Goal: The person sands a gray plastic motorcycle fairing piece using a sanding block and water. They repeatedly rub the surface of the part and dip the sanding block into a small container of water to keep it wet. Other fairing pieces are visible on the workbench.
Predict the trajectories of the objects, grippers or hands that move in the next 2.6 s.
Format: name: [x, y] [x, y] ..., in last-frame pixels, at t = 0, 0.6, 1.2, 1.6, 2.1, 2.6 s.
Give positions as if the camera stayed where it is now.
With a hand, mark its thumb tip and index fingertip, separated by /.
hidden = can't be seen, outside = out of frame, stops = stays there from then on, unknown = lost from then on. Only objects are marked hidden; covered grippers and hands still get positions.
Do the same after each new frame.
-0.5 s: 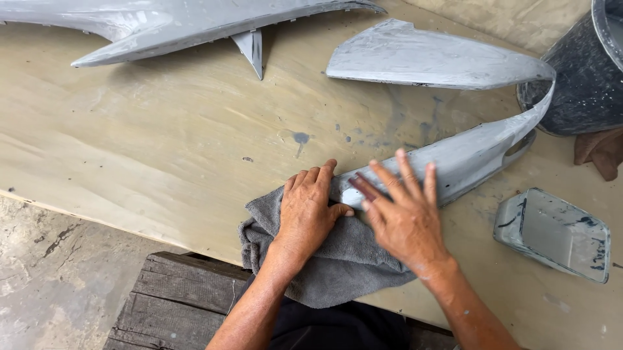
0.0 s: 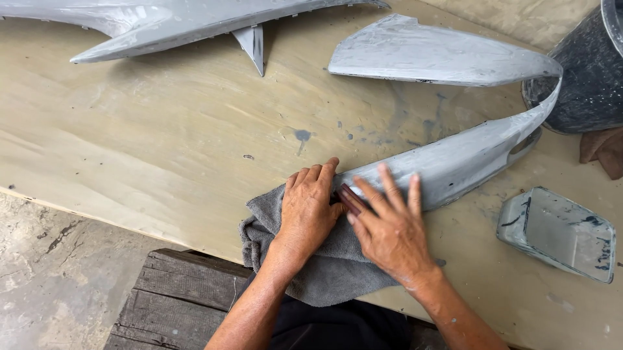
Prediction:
small dark red sanding block: [351, 200] [375, 183] [357, 198] [364, 192] [350, 198] [363, 184]
right hand: [350, 211]/[350, 204] [375, 193]/[376, 184] [355, 209]/[351, 192] [363, 205]/[361, 187] [350, 211]/[346, 195] [363, 194]/[364, 184]

